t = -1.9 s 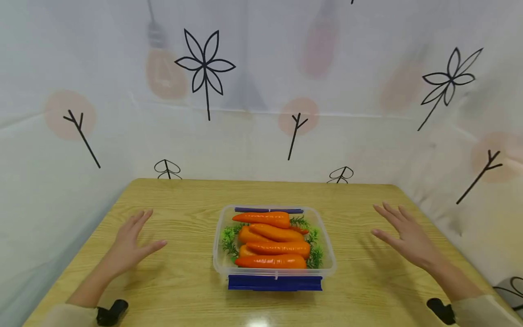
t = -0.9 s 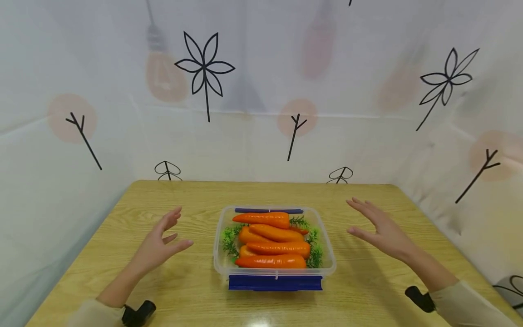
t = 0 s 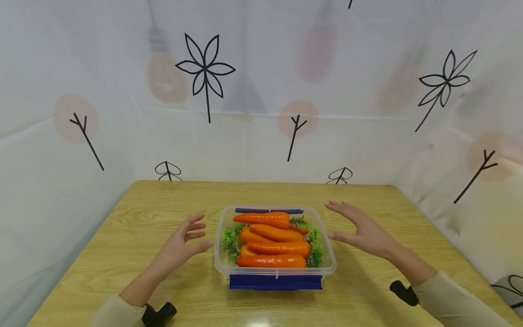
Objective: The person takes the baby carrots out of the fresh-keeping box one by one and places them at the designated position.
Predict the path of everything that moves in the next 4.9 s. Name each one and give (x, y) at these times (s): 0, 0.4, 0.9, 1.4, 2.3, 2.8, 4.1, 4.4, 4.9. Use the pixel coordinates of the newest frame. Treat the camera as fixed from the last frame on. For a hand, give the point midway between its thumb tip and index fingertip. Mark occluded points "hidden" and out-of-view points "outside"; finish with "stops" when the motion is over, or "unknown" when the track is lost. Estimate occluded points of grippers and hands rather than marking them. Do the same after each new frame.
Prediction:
orange carrot with green top: (280, 248) (280, 248) (280, 248) (280, 248) (280, 248) (279, 246) (293, 222) (305, 212) (325, 205)
left hand: (215, 229) (223, 231) (227, 235) stops
right hand: (335, 221) (328, 224) (318, 236) (309, 243) (303, 251) (300, 250) (314, 230) (324, 223) (340, 217)

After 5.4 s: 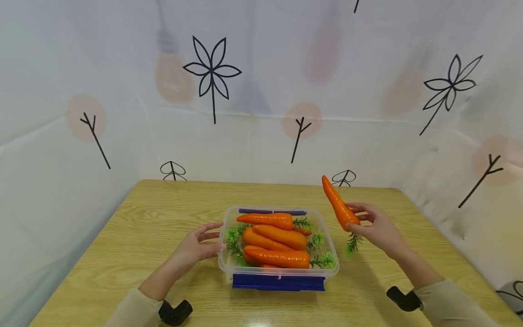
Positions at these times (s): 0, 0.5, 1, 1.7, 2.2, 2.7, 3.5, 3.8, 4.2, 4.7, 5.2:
orange carrot with green top: (341, 207) (339, 213) (336, 219) (333, 223) (333, 228) stops
right hand: (354, 216) (352, 219) (348, 225) (346, 228) (349, 215) (341, 204) (313, 201) (303, 203) (293, 210) (287, 220) (283, 221)

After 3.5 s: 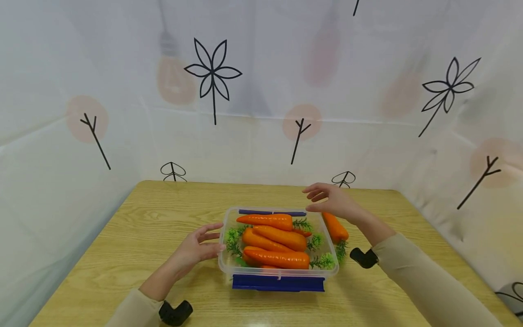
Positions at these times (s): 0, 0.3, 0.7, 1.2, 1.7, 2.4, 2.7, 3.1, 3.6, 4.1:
orange carrot with green top: (268, 221) (268, 221) (268, 221) (268, 221) (265, 221) (268, 225) (270, 216) (281, 206) (298, 202) (315, 203)
right hand: (312, 202) (303, 204) (293, 211) (287, 221) (283, 221) (282, 228) (285, 221) (295, 213) (311, 209) (328, 210)

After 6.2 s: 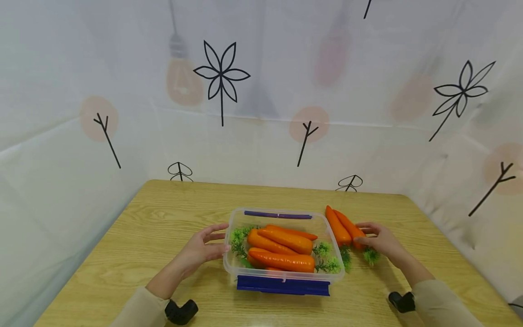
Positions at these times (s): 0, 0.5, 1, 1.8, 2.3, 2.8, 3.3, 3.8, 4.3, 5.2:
orange carrot with green top: (288, 240) (288, 240) (288, 240) (288, 240) (288, 240) (288, 240) (288, 240) (288, 240) (284, 236) (291, 212)
right hand: (363, 234) (368, 225) (358, 214) (332, 209) (314, 212) (297, 221) (285, 231) (288, 237) (283, 232) (294, 202)

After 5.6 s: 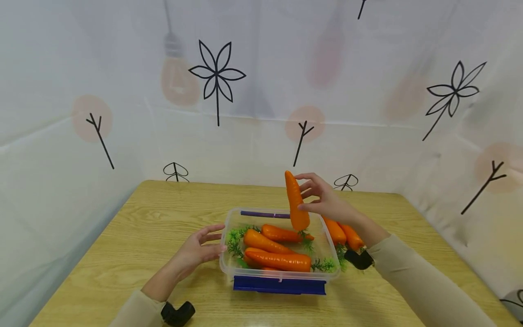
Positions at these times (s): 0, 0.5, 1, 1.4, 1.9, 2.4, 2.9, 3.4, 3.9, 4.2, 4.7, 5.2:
orange carrot with green top: (297, 203) (311, 191) (331, 191) (347, 194) (366, 203) (375, 216) (364, 225) (358, 233) stops
right hand: (303, 193) (321, 181) (343, 180) (360, 183) (376, 192) (379, 203) (367, 213) (360, 222) (365, 211) (360, 204) (343, 207) (326, 217)

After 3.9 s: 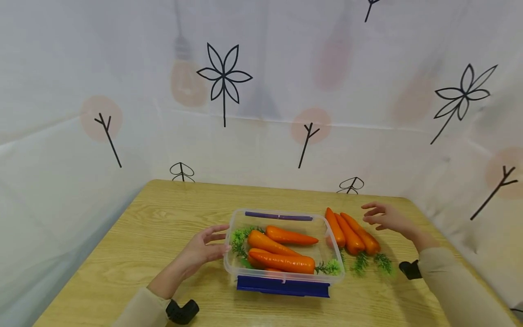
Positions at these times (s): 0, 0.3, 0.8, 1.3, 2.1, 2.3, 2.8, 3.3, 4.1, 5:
orange carrot with green top: (284, 263) (284, 263) (284, 263) (284, 263) (284, 263) (284, 263) (283, 262) (283, 262) (306, 241) (347, 228)
right hand: (370, 214) (365, 207) (348, 210) (330, 219) (305, 253) (303, 258) (302, 267) (304, 263) (325, 245) (365, 234)

